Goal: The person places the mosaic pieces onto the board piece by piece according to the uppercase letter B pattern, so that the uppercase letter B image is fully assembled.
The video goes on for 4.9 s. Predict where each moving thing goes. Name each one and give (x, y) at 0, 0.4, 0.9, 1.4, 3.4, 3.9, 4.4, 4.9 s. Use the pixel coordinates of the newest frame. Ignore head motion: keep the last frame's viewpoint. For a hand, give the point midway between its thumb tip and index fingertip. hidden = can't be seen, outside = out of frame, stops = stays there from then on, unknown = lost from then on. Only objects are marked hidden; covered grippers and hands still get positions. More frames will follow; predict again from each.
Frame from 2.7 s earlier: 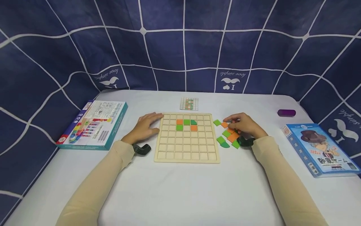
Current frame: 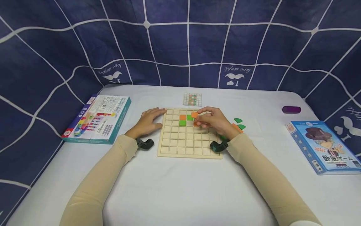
orange square tile: (195, 115) (184, 116) (183, 120) (183, 128) stops
right hand: (195, 116) (185, 117) (183, 122) (183, 128) (222, 105) (223, 109) (221, 117) (222, 116)

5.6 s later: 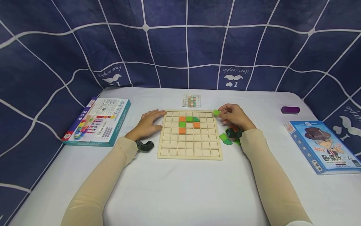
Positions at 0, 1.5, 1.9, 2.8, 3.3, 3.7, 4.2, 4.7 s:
light green square tile: (217, 113) (189, 124) (189, 128) stops
right hand: (218, 114) (191, 125) (190, 130) (190, 132) (190, 132) (191, 124) (213, 112) (237, 107)

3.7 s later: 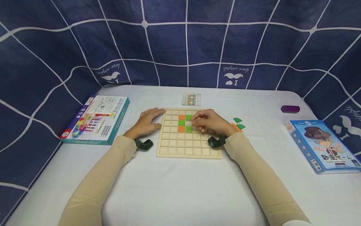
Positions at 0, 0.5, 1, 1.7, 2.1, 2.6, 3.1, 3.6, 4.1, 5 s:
dark green quarter-circle tile: (237, 120) (237, 120) (237, 120) (237, 120) (238, 121) (239, 119) (231, 114) (219, 113) (207, 117) (198, 125)
right hand: (190, 122) (212, 111) (237, 106) (238, 119) (238, 120) (239, 117) (233, 113) (221, 113) (208, 117) (199, 124)

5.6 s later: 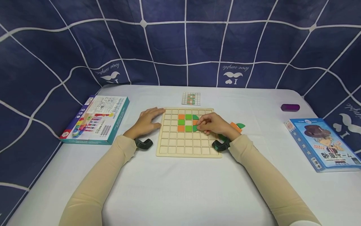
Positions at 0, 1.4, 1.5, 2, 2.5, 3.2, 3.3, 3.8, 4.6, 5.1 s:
light green square tile: (223, 135) (223, 135) (223, 135) (223, 135) (223, 135) (223, 131) (223, 131) (221, 128) (207, 126) (191, 129)
right hand: (196, 128) (211, 122) (215, 123) (224, 132) (224, 135) (225, 133) (225, 133) (223, 130) (207, 129) (192, 131)

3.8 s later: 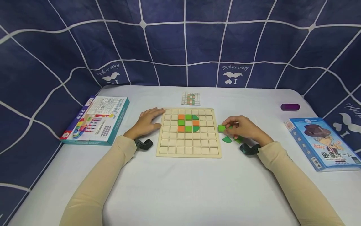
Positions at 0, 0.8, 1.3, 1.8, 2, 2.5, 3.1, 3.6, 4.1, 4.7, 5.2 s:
light green square tile: (221, 128) (207, 126) (191, 129) (183, 129) (182, 132) (181, 134) stops
right hand: (223, 130) (207, 129) (192, 131) (183, 132) (182, 133) (181, 136) (180, 136) (187, 128) (210, 112) (239, 109) (238, 115)

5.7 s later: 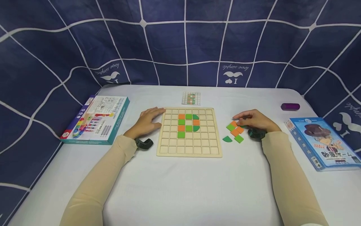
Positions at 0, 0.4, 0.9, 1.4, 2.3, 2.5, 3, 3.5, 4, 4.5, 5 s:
orange square tile: (234, 124) (233, 121) (233, 119) (233, 118) (219, 114) (213, 114) (200, 117) (187, 126) (187, 129) (188, 134) (188, 135)
right hand: (235, 121) (234, 120) (235, 119) (236, 118) (220, 115) (215, 115) (201, 118) (189, 128) (189, 131) (189, 135) (189, 136)

